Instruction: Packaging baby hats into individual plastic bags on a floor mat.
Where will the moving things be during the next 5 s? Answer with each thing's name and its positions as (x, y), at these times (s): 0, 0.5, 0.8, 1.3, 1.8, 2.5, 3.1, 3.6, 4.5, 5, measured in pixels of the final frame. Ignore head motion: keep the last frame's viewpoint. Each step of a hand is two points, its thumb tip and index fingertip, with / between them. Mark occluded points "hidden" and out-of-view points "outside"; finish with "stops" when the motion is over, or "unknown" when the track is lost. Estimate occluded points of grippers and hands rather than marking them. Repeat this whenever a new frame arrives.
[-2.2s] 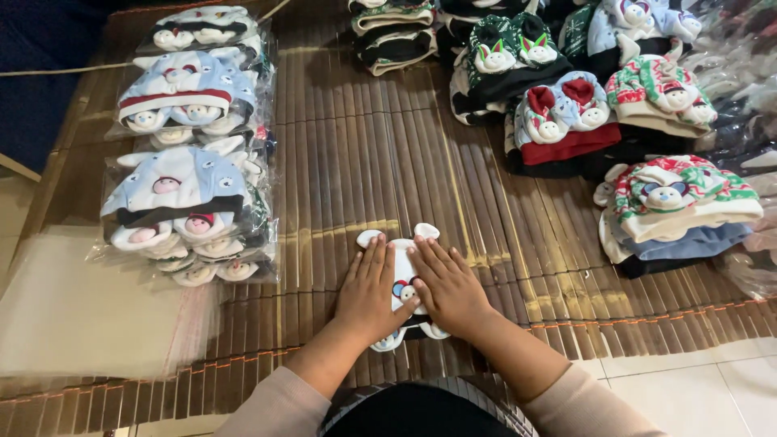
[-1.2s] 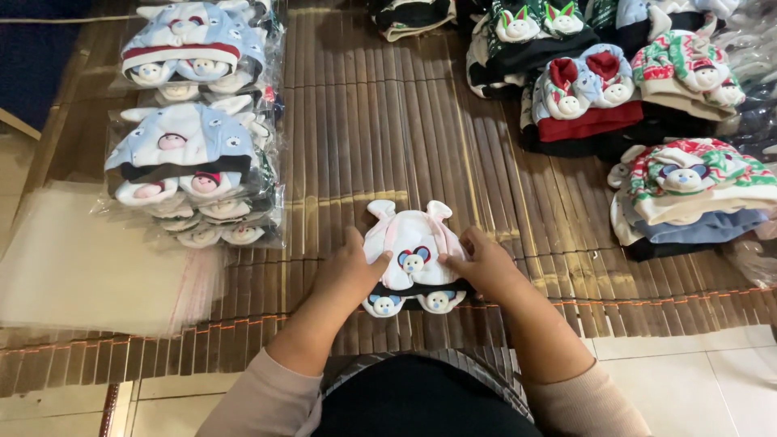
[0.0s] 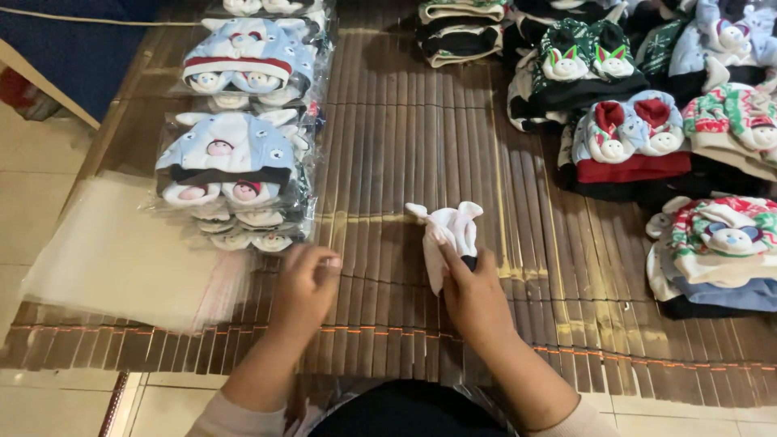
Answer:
white and pink baby hat with matching booties: (449, 245) (446, 245) (448, 246) (454, 249) (494, 253) (570, 267) (563, 266) (564, 266) (564, 266) (571, 270)
clear plastic bag: hidden hidden (137, 268) (144, 275) (329, 219) (431, 220) (427, 209) (433, 208) (444, 183) (459, 190)
left hand: (338, 266)/(335, 260) (209, 311)/(190, 282) (183, 323)/(182, 298) (65, 317)/(59, 299) (284, 247)/(292, 240) (435, 295)/(424, 269) (401, 270)/(406, 255) (424, 278)/(424, 269) (422, 228)/(423, 212) (441, 258)/(447, 245)
right hand: (447, 275)/(441, 245) (446, 278)/(441, 245) (448, 280)/(444, 246) (454, 279)/(451, 247) (502, 271)/(503, 246) (573, 288)/(585, 260) (567, 288)/(576, 259) (569, 289)/(577, 259) (567, 287)/(576, 258) (576, 291)/(587, 261)

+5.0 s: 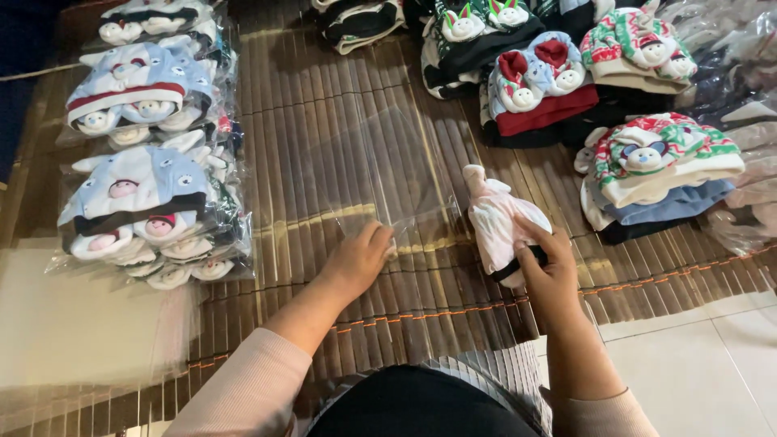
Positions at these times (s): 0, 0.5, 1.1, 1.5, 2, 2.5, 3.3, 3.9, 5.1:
white and pink baby hat with matching booties: (505, 228) (436, 269) (452, 237) (421, 237) (417, 230) (417, 228) (401, 222) (395, 211) (391, 217)
clear plastic bag: (388, 176) (375, 175) (374, 182) (369, 200) (384, 198) (388, 198) (387, 204) (380, 195) (377, 196)
left hand: (388, 247)/(390, 233) (398, 247)/(402, 228) (399, 231)/(404, 214) (415, 250)/(417, 243) (434, 272)/(435, 268) (430, 271)/(435, 251) (407, 268)/(410, 247) (406, 270)/(414, 251) (340, 257)/(367, 223)
right hand: (514, 247)/(517, 216) (469, 287)/(452, 269) (473, 271)/(466, 226) (439, 280)/(463, 245) (434, 270)/(450, 261) (430, 278)/(447, 261) (404, 287)/(407, 250) (393, 272)/(394, 232) (478, 225)/(459, 190)

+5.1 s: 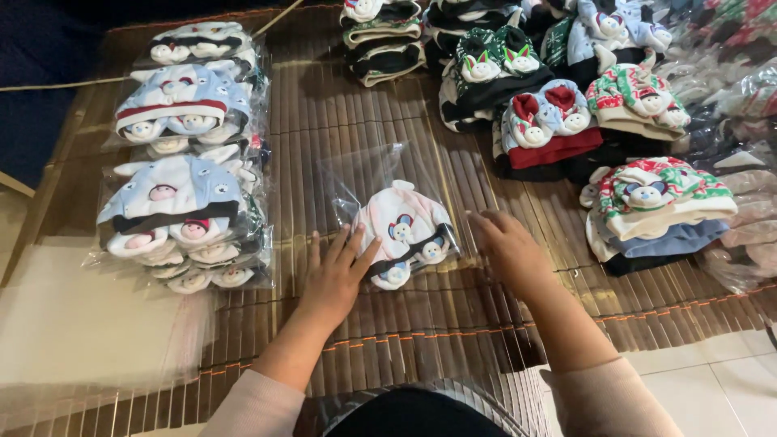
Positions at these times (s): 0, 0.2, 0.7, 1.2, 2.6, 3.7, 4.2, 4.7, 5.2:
white and pink baby hat with matching booties: (403, 233) (401, 230) (408, 240) (416, 262) (400, 233) (403, 239) (413, 249) stops
clear plastic bag: (391, 212) (387, 210) (416, 236) (425, 237) (414, 249) (427, 255) (427, 265) stops
left hand: (351, 269)/(380, 237) (362, 270)/(384, 236) (367, 251)/(362, 219) (363, 227)/(370, 217) (424, 311)/(419, 297) (373, 244)/(356, 211) stops
right hand: (484, 247)/(468, 212) (459, 243)/(439, 209) (463, 240)/(462, 211) (482, 212)/(486, 223) (425, 303)/(409, 262) (400, 274)/(394, 248) (402, 275)/(407, 254) (419, 297)/(408, 261) (434, 307)/(418, 295)

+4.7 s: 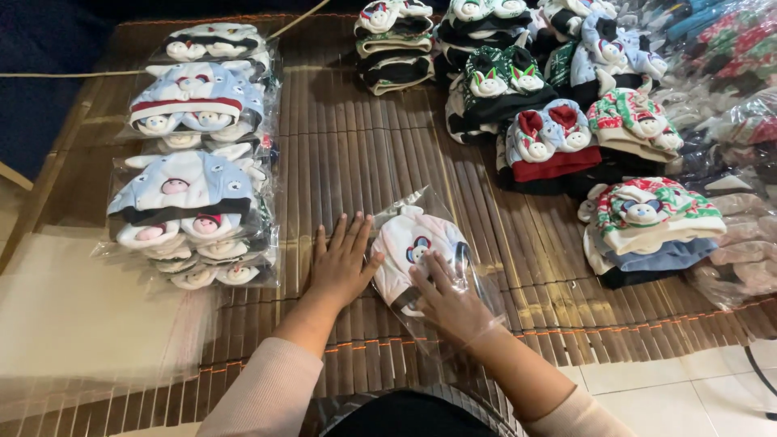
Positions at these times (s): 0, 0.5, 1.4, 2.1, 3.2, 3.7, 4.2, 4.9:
white and pink baby hat with matching booties: (418, 255) (418, 258) (411, 240) (407, 235) (415, 250) (412, 247) (408, 251) (409, 244)
clear plastic bag: (431, 269) (434, 274) (430, 260) (424, 260) (421, 274) (418, 275) stops
left hand: (381, 256)/(369, 218) (380, 254)/(366, 217) (390, 264)/(388, 225) (387, 262)/(385, 226) (378, 273)/(368, 222) (410, 248)/(394, 209) (404, 259)/(389, 213) (407, 246)/(388, 204)
right hand: (420, 304)/(411, 268) (436, 315)/(422, 301) (409, 304)/(409, 271) (415, 298)/(405, 268) (458, 323)/(457, 284) (414, 246)/(412, 208) (406, 249)/(419, 211) (417, 245)/(429, 210)

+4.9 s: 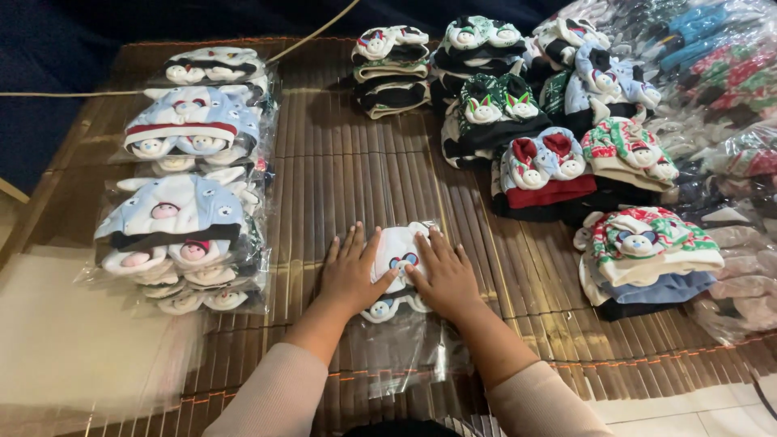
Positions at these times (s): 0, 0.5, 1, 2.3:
left hand: (397, 271)/(378, 229) (337, 288)/(322, 269) (343, 318)/(334, 293) (349, 332)/(344, 321)
right hand: (406, 271)/(419, 235) (463, 295)/(478, 271) (460, 312)/(461, 306) (460, 322)/(459, 317)

